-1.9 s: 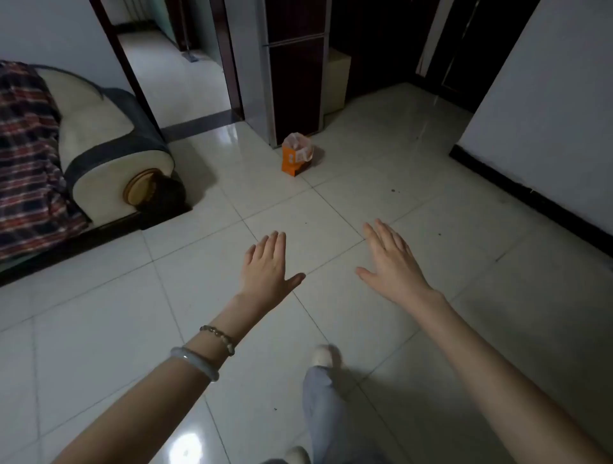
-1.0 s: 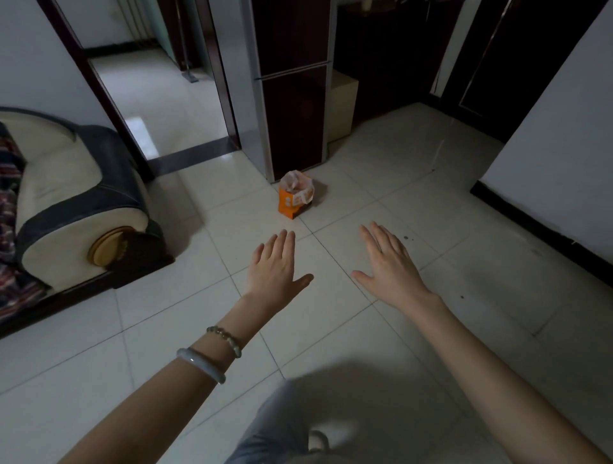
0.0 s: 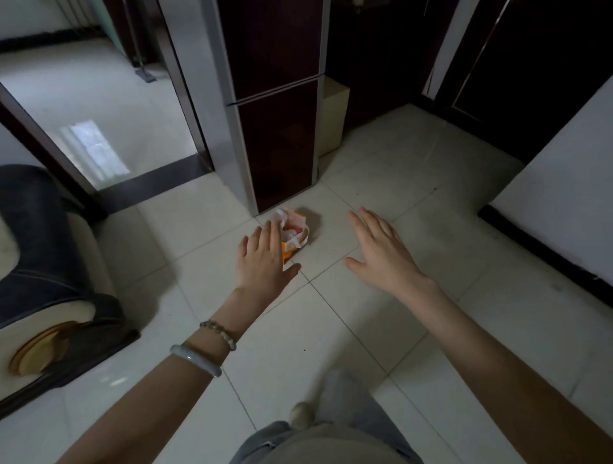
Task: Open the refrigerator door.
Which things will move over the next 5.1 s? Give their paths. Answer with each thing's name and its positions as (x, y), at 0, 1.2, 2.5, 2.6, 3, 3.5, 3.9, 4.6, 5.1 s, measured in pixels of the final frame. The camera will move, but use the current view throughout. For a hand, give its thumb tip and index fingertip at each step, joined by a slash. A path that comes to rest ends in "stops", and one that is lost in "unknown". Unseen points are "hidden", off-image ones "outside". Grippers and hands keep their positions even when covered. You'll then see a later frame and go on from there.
upper refrigerator door: (273, 48) (273, 48) (273, 48) (273, 48) (273, 48) outside outside outside outside
left hand: (300, 261)/(273, 216) (295, 128)/(271, 105) (253, 61)/(229, 39) (247, 45)/(222, 20) outside outside outside (262, 18)/outside (328, 23)/outside
right hand: (343, 255)/(352, 207) (324, 118)/(323, 91) (274, 57)/(270, 31) (269, 40)/(264, 12) outside outside outside outside (324, 13)/outside

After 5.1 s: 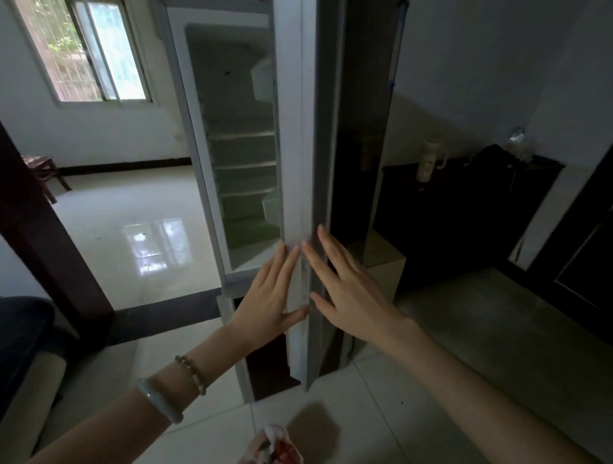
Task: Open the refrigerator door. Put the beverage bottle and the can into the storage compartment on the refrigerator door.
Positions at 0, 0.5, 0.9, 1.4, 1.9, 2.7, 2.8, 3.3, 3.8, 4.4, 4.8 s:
upper refrigerator door: (335, 163) (440, 194) (455, 177) (453, 167) (478, 147) (488, 132) (489, 131) (488, 148) stops
left hand: (317, 305)/(299, 247) (356, 307)/(347, 249) (365, 266)/(365, 216) (411, 252)/(422, 207) (448, 231)/(468, 196) (475, 216)/(496, 184) (476, 214)/(498, 182) (480, 214)/(498, 181) (387, 271)/(383, 243) (261, 411)/(248, 383) outside/(229, 450)
right hand: (309, 293)/(306, 237) (407, 314)/(406, 259) (405, 283)/(402, 232) (457, 282)/(458, 234) (521, 263)/(531, 219) (548, 220)/(551, 182) (548, 218)/(551, 180) (537, 219)/(546, 180) (414, 278)/(407, 245) (303, 368)/(288, 342) (282, 421)/(268, 400)

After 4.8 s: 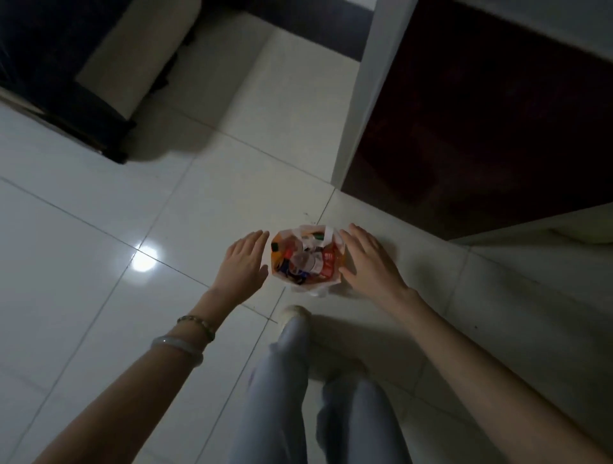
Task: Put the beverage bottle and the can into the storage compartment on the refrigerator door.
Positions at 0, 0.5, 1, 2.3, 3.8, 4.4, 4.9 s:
red-capped water bottle: (311, 261) (311, 261) (310, 264) (333, 255) hidden outside outside
blue Pepsi can: (290, 272) (290, 272) (290, 272) (304, 266) hidden hidden hidden
left hand: (267, 263)/(264, 229) (286, 265)/(293, 251) (289, 265)/(302, 248) (302, 265)/(307, 252) unknown
right hand: (340, 262)/(343, 224) (312, 260)/(307, 237) (312, 269)/(306, 247) (327, 267)/(330, 247) unknown

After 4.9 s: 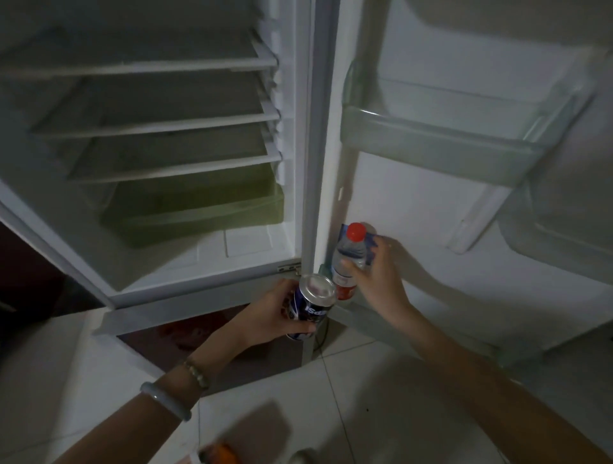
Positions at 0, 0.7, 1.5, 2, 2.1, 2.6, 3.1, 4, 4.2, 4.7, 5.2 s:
blue Pepsi can: (310, 306) (462, 230) (550, 180) (550, 171) (558, 168) stops
left hand: (314, 330)/(307, 287) (443, 320)/(435, 220) (416, 306)/(432, 234) (394, 319)/(405, 249) (378, 332)/(389, 264) outside/(208, 450) outside outside outside outside outside
right hand: (339, 261)/(358, 236) (466, 247)/(523, 172) (556, 170)/outside (543, 206)/outside (489, 255)/(571, 184) outside/(287, 409) outside outside outside outside outside

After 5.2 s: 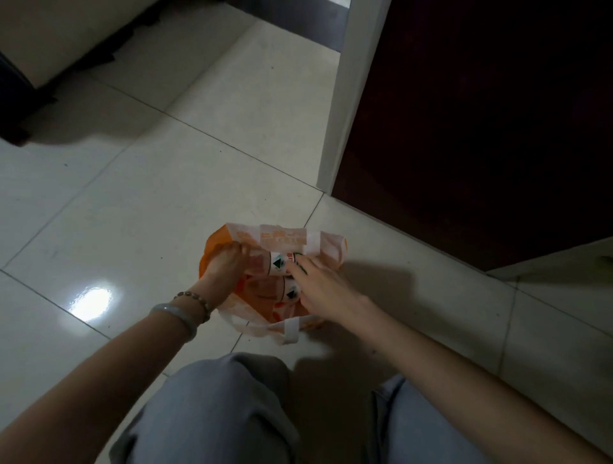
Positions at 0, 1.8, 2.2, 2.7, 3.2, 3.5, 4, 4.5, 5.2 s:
green-capped water bottle: hidden (381, 242) (386, 234) (459, 174) hidden hidden hidden hidden hidden
red-capped water bottle: (275, 289) (290, 288) (303, 270) (376, 180) hidden hidden hidden hidden hidden
left hand: (240, 264)/(246, 247) (268, 290)/(266, 272) (316, 259)/(306, 235) (404, 115)/(360, 100) unknown
right hand: (304, 284)/(285, 256) (360, 275)/(388, 227) (364, 270)/(385, 216) (425, 219)/(462, 153) unknown

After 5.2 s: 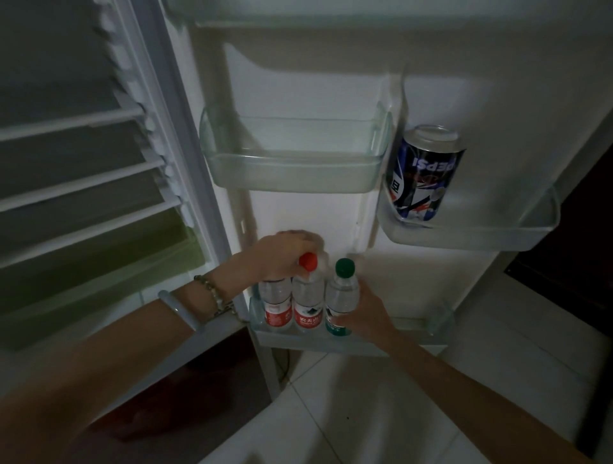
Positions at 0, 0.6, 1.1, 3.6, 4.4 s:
green-capped water bottle: (342, 298) (345, 296) (354, 311) hidden hidden
red-capped water bottle: (308, 292) (309, 295) (314, 307) hidden hidden
left hand: (309, 273)/(321, 250) (310, 267)/(315, 244) (274, 363)/(283, 313) outside outside
right hand: (328, 317)/(341, 289) (333, 318)/(342, 297) (367, 332)/(365, 275) outside outside

